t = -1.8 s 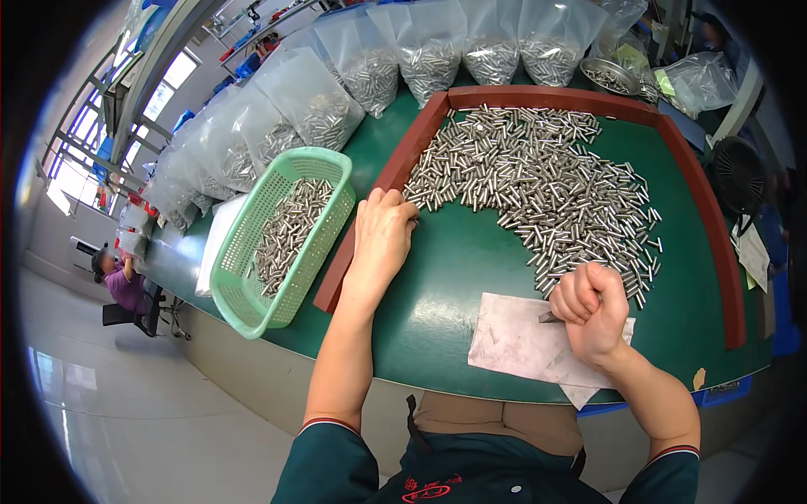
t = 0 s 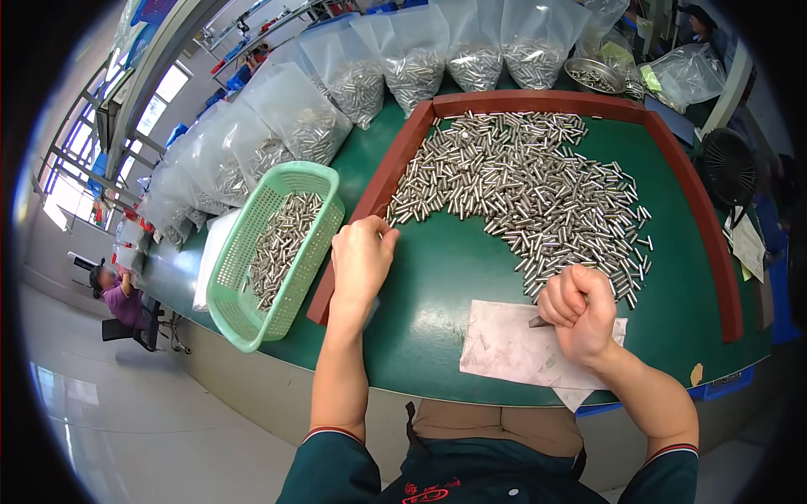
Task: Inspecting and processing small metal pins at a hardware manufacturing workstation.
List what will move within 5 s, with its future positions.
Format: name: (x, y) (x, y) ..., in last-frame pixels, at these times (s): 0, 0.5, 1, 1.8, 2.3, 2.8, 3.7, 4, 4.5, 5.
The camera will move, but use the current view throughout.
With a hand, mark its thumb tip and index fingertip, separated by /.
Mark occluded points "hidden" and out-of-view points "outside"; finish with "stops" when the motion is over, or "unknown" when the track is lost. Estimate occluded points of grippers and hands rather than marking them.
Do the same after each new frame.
small metal scraper blade: (537, 323) (539, 325) (545, 322) (555, 318) hidden hidden hidden hidden (560, 303) (560, 305)
small steel pin: hidden hidden (460, 236) (520, 326) (517, 326) (517, 327) (517, 326) (517, 326) (501, 293) (493, 267)
left hand: (388, 234)/(380, 232) (417, 230)/(412, 228) (454, 241)/(454, 233) (512, 331)/(505, 325) (511, 325)/(504, 323) (510, 325)/(504, 323) (509, 326)/(499, 323) (511, 328)/(501, 324) (501, 294)/(497, 291) (487, 261)/(493, 267)

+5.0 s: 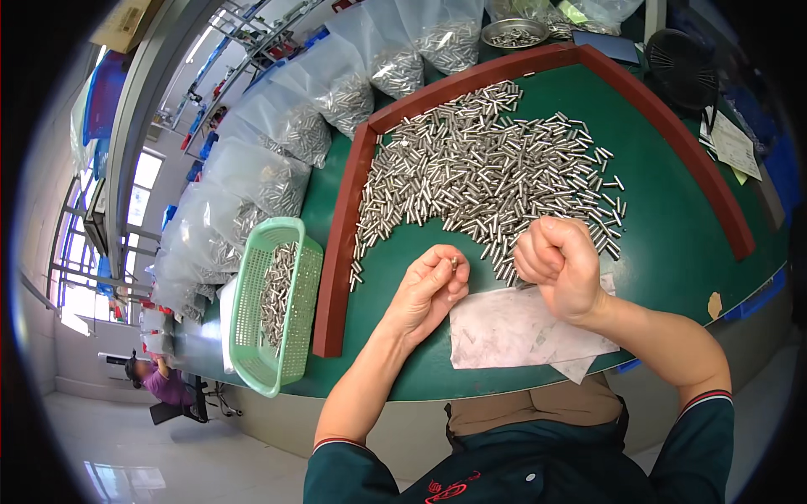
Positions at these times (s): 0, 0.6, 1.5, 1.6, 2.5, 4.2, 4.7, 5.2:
small metal scraper blade: (522, 283) (521, 289) hidden hidden (512, 303) hidden hidden hidden
left hand: (446, 259)/(455, 263) (337, 271)/(340, 275) (362, 270)/(359, 273) (356, 270)/(356, 273) (428, 244)/(420, 237) (452, 248)/(437, 239) (440, 241)/(439, 233) (414, 227)/(428, 225)

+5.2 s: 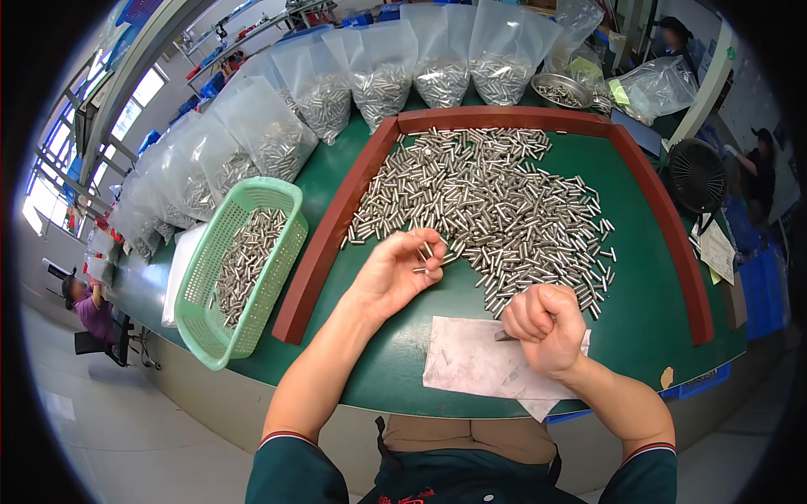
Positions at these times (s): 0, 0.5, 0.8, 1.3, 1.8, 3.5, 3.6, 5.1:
small steel pin: hidden (446, 257) (443, 248) (438, 234) (435, 222) (471, 338) stops
left hand: (421, 237)/(433, 239) (443, 263)/(430, 258) (439, 255)/(432, 259) (434, 243)/(435, 230) (432, 231)/(434, 229) (464, 345)/(457, 336) stops

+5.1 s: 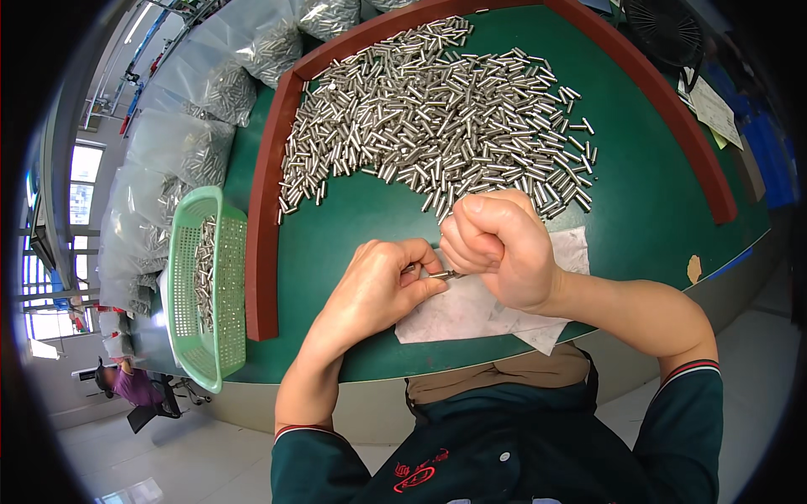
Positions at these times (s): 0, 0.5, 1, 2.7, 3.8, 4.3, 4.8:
small metal scraper blade: hidden hidden hidden (463, 265) (474, 236) (480, 243) (473, 265)
small steel pin: (440, 275) (440, 275) (440, 275) (448, 269) (433, 243) (393, 209) (445, 269)
left hand: (433, 288)/(421, 275) (433, 288)/(424, 275) (434, 289)/(425, 276) (437, 284)/(427, 279) (425, 251)/(422, 243) (390, 212)/(385, 202) (435, 280)/(427, 273)

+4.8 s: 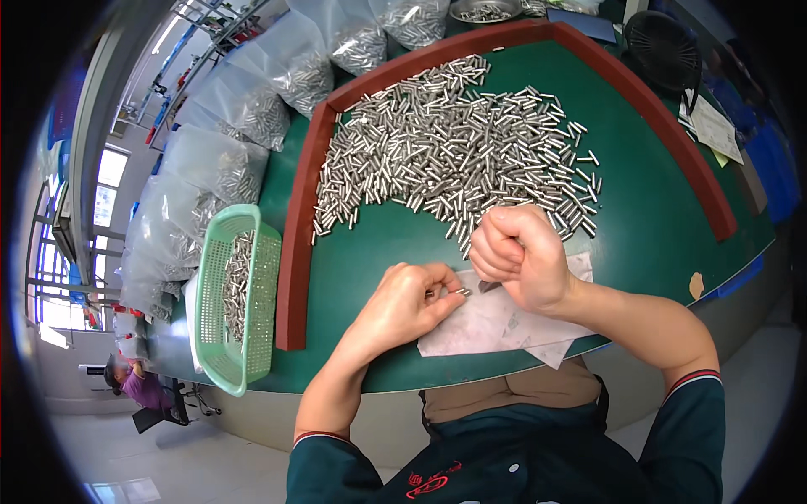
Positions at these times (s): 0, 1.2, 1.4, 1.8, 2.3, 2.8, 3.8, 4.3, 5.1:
small steel pin: (464, 292) (460, 297) (460, 298) (460, 298) (461, 298) hidden (420, 237) (410, 222) (423, 235)

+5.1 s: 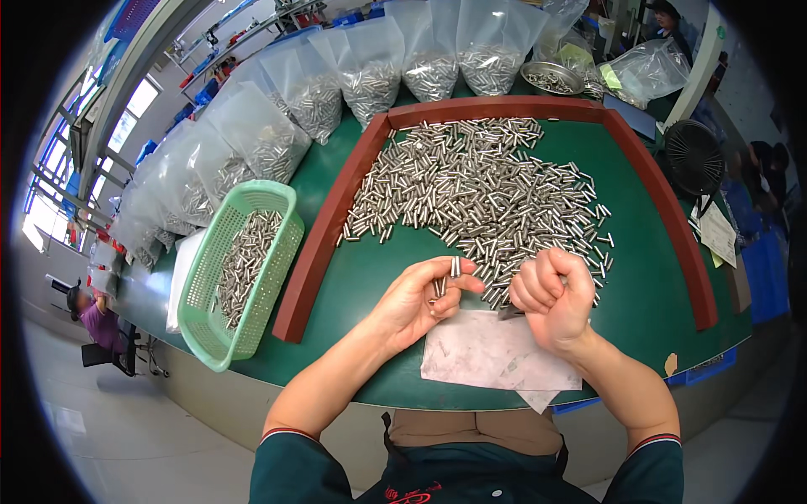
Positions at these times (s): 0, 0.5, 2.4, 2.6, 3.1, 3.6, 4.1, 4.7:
small metal scraper blade: (509, 312) (507, 314) hidden (510, 311) (499, 318) (496, 318) (494, 315) (495, 323)
small steel pin: hidden hidden (440, 245) (477, 300) (479, 324) (478, 324) (480, 318) (444, 261)
left hand: (443, 259)/(464, 270) (427, 239)/(427, 231) (438, 248)/(447, 249) (469, 304)/(464, 301) (471, 331)/(461, 325) (472, 331)/(458, 325) (472, 319)/(462, 316) (432, 240)/(445, 256)

